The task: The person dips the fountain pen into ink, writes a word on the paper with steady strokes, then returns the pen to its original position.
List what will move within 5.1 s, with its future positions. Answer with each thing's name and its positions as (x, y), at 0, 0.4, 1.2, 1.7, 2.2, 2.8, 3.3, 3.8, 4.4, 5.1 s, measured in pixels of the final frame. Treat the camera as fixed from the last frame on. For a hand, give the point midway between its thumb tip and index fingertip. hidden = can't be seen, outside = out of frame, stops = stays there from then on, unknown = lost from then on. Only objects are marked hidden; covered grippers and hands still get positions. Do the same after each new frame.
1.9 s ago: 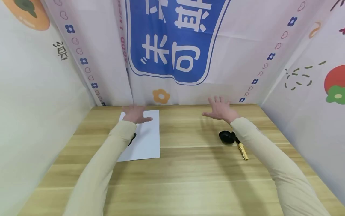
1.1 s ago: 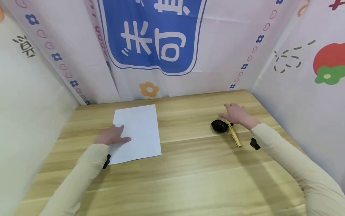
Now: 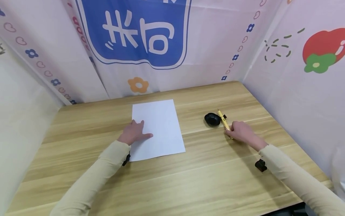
yellow fountain pen: (225, 123) (225, 122) (230, 117) (231, 115) (227, 116) (221, 111) stops
left hand: (142, 128) (142, 128) (142, 128) (142, 127) (142, 127) (142, 127) (142, 127) (142, 127) (141, 128) (133, 134)
right hand: (223, 134) (225, 132) (231, 121) (231, 117) (227, 116) (219, 111) (213, 110) (211, 113) stops

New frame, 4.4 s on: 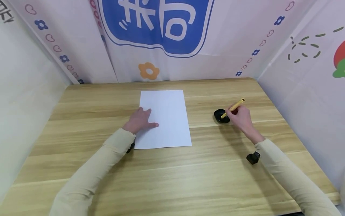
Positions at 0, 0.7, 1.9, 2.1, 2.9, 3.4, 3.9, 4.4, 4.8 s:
yellow fountain pen: (233, 108) (233, 108) (229, 99) (212, 94) (156, 89) (152, 91) (150, 93) (151, 93) (155, 93)
left hand: (149, 118) (140, 122) (140, 118) stops
right hand: (222, 111) (223, 111) (217, 102) (200, 97) (147, 92) (143, 94) (142, 95) (143, 96) (147, 95)

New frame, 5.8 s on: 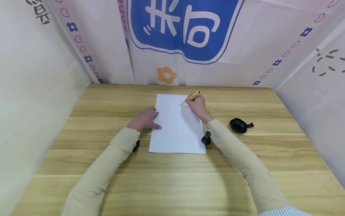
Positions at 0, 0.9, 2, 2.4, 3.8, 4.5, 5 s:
yellow fountain pen: (191, 98) (199, 99) (206, 99) (196, 92) (185, 92) (185, 98) (183, 103)
right hand: (182, 99) (190, 100) (196, 100) (187, 94) (177, 94) (176, 100) (174, 105)

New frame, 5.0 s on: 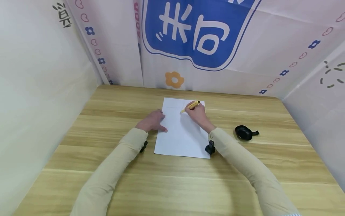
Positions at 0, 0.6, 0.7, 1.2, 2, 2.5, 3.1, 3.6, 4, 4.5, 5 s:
yellow fountain pen: (190, 107) (186, 113) (185, 114) (183, 118) (182, 117) (194, 101) (193, 102) (193, 102) (194, 104) (197, 107) (200, 111)
right hand: (182, 109) (177, 115) (176, 116) (173, 120) (172, 117) (185, 103) (184, 104) (184, 104) (186, 106) (188, 109) (191, 112)

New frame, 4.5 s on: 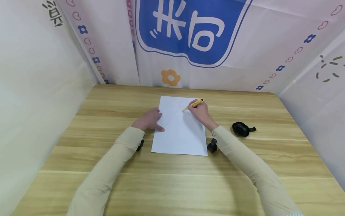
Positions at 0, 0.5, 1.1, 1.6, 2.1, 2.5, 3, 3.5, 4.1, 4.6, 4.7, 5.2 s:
yellow fountain pen: (194, 105) (197, 109) (202, 114) (208, 118) (212, 122) (214, 122) (217, 124) (231, 117) (251, 120) (266, 123) (267, 124) (274, 126)
right hand: (184, 107) (188, 110) (192, 115) (197, 120) (201, 123) (203, 124) (206, 125) (219, 117) (242, 117) (260, 119) (262, 120) (269, 122)

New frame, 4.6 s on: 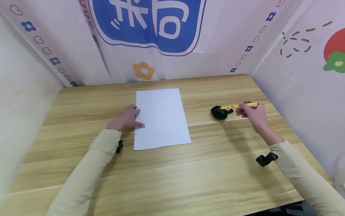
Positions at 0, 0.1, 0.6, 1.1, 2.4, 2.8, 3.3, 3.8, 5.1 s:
yellow fountain pen: (239, 106) (240, 107) (246, 107) (249, 107) (242, 107) (240, 108) (238, 110) (234, 113) (234, 118)
right hand: (233, 103) (235, 104) (242, 104) (244, 105) (244, 111) (241, 113) (238, 115) (234, 117) (231, 122)

